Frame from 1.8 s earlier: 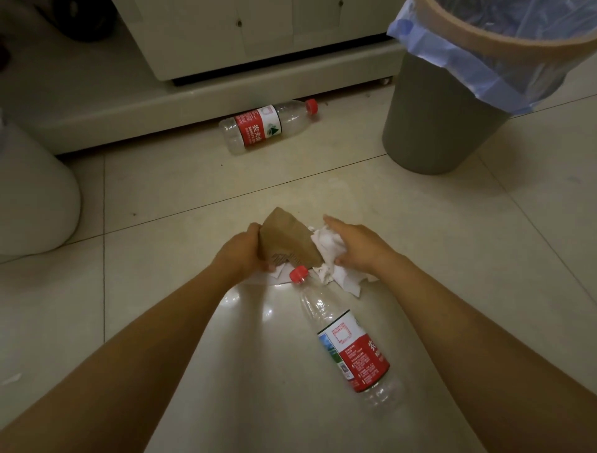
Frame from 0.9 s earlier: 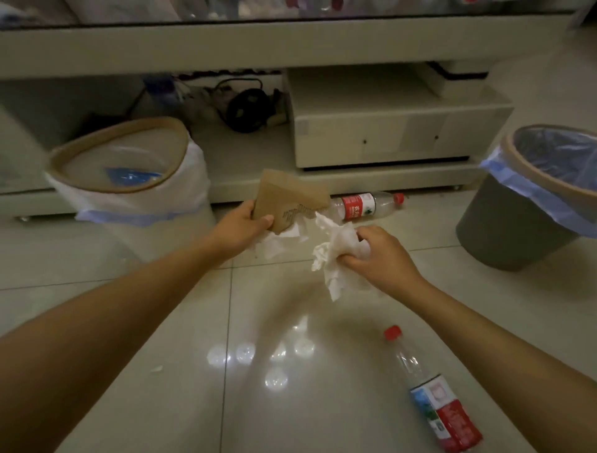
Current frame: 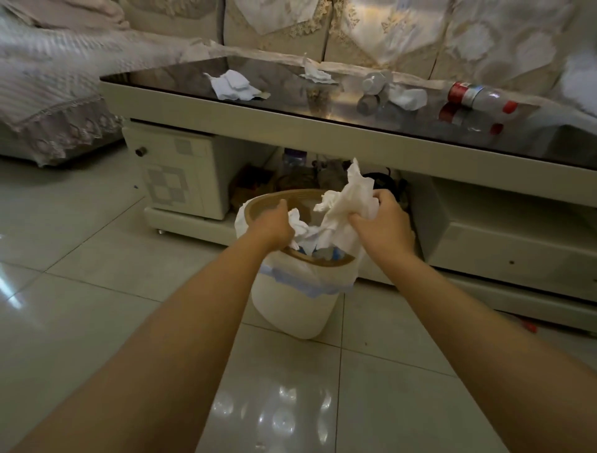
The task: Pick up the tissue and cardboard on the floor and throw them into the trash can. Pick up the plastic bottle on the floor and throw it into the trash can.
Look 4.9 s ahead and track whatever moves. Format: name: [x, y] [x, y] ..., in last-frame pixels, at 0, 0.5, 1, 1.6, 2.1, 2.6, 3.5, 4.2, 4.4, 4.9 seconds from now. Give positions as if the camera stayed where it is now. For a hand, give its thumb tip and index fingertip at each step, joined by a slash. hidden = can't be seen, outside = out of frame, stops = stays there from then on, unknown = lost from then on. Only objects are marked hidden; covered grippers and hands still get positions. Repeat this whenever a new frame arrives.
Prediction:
bunch of crumpled white tissues: [347, 210] [314, 232] [314, 232] [314, 232] [314, 232] [314, 232] hidden hidden hidden hidden
left hand: [292, 229]/[284, 201] [287, 216]/[294, 203] [377, 286]/[380, 262] [519, 443]/[523, 396] outside/[519, 433] [487, 417]/[484, 375] outside outside outside [531, 337]/[529, 318]
right hand: [351, 213]/[360, 199] [315, 228]/[332, 204] [400, 298]/[403, 276] outside outside outside/[578, 408] outside outside outside outside

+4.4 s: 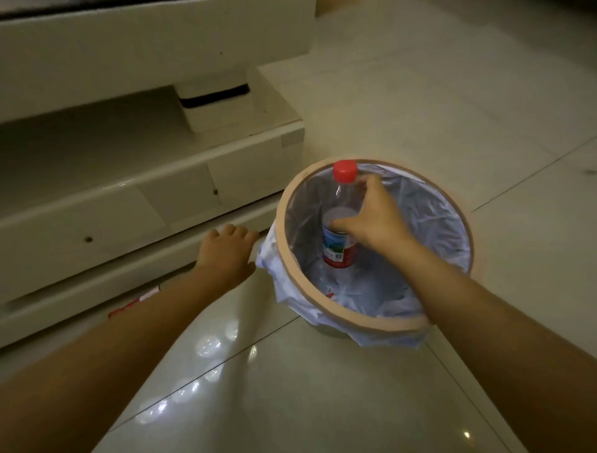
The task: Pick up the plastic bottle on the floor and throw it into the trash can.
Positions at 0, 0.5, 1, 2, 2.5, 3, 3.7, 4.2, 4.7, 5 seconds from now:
red-capped plastic bottle: [340, 227] [324, 238] [363, 257] stops
red-capped plastic bottle: [140, 303] [145, 303] [175, 279] [314, 140] [346, 155] [316, 247] [316, 239] stops
left hand: [258, 257]/[254, 229] [206, 289]/[204, 261] [227, 230]/[218, 215] outside [378, 0]/outside [335, 225]/[327, 199] [242, 131]/[225, 77] outside outside outside
right hand: [327, 221]/[351, 185] [324, 246]/[341, 203] [344, 249]/[347, 220] [361, 235]/[361, 223] [365, 234]/[365, 221] [364, 235]/[367, 215] [313, 161]/[317, 108] outside outside outside

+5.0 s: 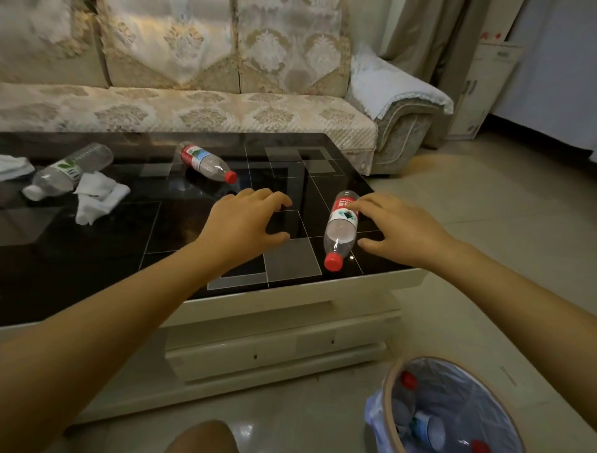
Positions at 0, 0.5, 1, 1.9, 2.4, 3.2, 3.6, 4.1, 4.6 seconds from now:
red-capped plastic bottle: [341, 227] [336, 229] [291, 208] [278, 210] [286, 219] [417, 297] [496, 394] [497, 427] [479, 424]
red-capped plastic bottle: [205, 163] [205, 163] [206, 161] [187, 184] [203, 213] [351, 245] [432, 331] [452, 396] [452, 438]
left hand: [292, 230]/[292, 193] [258, 198]/[263, 164] [204, 176]/[223, 146] [216, 180]/[195, 169] [226, 205]/[212, 175] [381, 247]/[364, 192] [452, 339]/[429, 283] [473, 404]/[447, 348] [457, 395]/[435, 361]
right hand: [357, 241]/[347, 201] [343, 234]/[313, 215] [292, 218]/[276, 190] [282, 218]/[265, 193] [287, 228]/[275, 196] [409, 315]/[416, 263] [483, 400]/[501, 357] [490, 432]/[516, 392] [472, 408]/[491, 386]

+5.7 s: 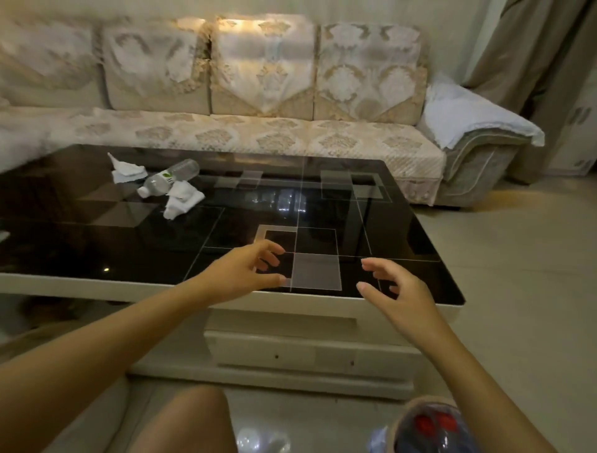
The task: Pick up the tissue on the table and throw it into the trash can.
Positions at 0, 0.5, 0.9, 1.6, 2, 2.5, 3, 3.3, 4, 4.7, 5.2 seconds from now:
folded white tissue: [183, 199] [183, 199] [183, 199] [181, 192] [170, 201] [84, 225] [38, 229] [39, 229] [38, 240] outside [10, 363]
white tissue with cardboard scrap: hidden outside outside outside outside outside outside outside [12, 243] outside outside
left hand: [286, 279]/[287, 251] [156, 236]/[149, 208] [117, 230]/[105, 206] [124, 214]/[112, 212] [115, 209]/[108, 215] [34, 223]/[9, 204] [17, 227]/outside [28, 229]/[7, 215] [22, 245]/[15, 237] outside outside/[4, 348]
right hand: [358, 284]/[361, 256] [206, 233]/[210, 204] [158, 225]/[159, 193] [159, 212]/[166, 185] [160, 210]/[160, 201] [76, 237]/[73, 230] [37, 242]/[27, 233] [36, 242]/[28, 231] [40, 254]/[30, 247] outside [7, 386]/[2, 355]

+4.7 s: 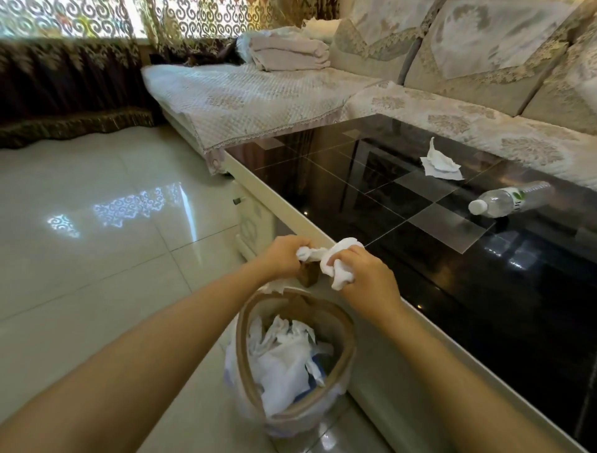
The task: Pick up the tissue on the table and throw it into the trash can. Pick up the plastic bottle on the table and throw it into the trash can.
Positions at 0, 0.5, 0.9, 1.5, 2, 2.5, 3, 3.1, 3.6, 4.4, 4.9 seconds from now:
folded white tissue: [340, 262] [300, 332] [318, 355] [318, 355] [318, 355] [318, 355] [318, 355] [318, 355] [318, 355] hidden hidden
white tissue with cardboard scrap: [309, 254] [268, 342] [273, 334] [273, 334] [273, 334] [273, 334] [273, 334] [273, 334] [273, 334] hidden hidden
white tissue with pointed tip: [440, 163] [440, 163] [440, 163] [440, 163] [440, 163] [433, 160] [423, 180] [417, 186] [325, 250] [322, 317] hidden
left hand: [308, 265]/[318, 254] [285, 331]/[294, 303] [331, 232]/[322, 231] [386, 208]/[377, 188] [403, 167]/[390, 154] [402, 165]/[388, 155] [396, 174]/[385, 168] [394, 183]/[384, 176] [315, 213]/[311, 206] [444, 199]/[434, 182] [506, 211]/[500, 179]
right hand: [334, 276]/[329, 266] [294, 358]/[295, 314] [306, 280]/[309, 267] [409, 224]/[424, 196] [421, 185]/[439, 164] [428, 171]/[433, 161] [429, 193]/[424, 188] [423, 200]/[419, 194] [331, 277]/[329, 258] [403, 248]/[397, 238] [487, 241]/[499, 225]

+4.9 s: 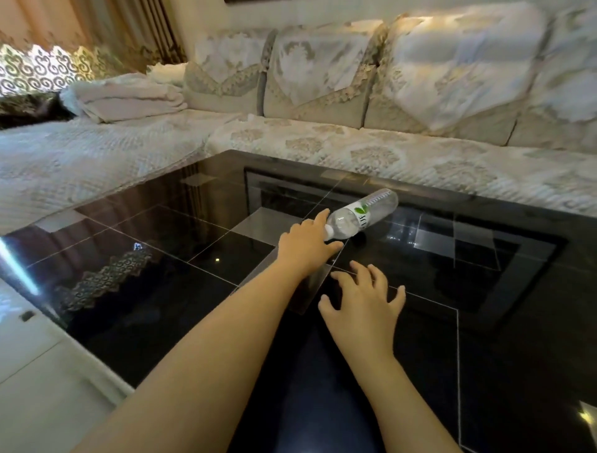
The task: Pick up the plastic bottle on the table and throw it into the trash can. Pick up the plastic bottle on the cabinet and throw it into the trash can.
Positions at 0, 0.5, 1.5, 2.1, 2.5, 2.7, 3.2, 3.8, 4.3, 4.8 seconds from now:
left hand: [340, 242]/[326, 207] [334, 209]/[325, 209] unknown
right hand: [323, 290]/[333, 264] [331, 286]/[376, 232] unknown

